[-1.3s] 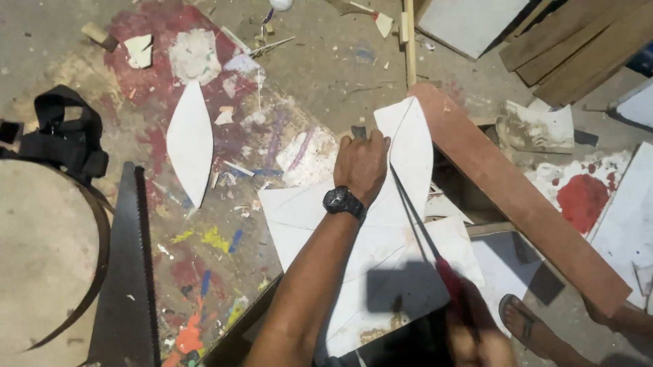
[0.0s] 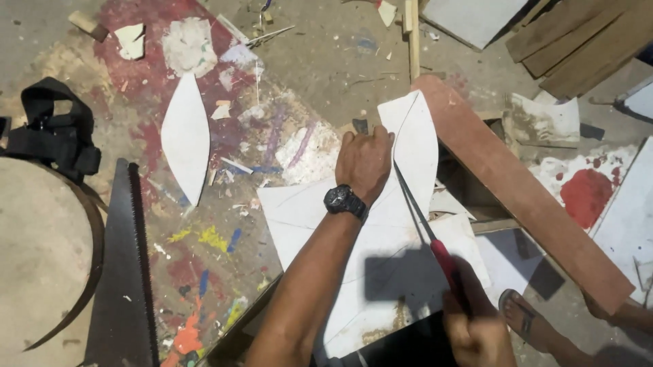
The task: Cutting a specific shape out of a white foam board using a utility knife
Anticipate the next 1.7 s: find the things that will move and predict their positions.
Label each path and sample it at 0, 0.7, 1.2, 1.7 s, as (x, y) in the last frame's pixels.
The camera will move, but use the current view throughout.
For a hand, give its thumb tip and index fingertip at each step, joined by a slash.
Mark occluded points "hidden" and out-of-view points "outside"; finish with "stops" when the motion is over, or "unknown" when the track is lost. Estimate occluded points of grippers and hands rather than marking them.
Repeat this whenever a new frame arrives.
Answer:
red and black handled knife: (438, 249) (431, 248) (429, 244) (415, 209)
right hand: (440, 287)/(446, 247) (450, 295)/(454, 258) (442, 281)/(450, 247) (418, 245)/(422, 215)

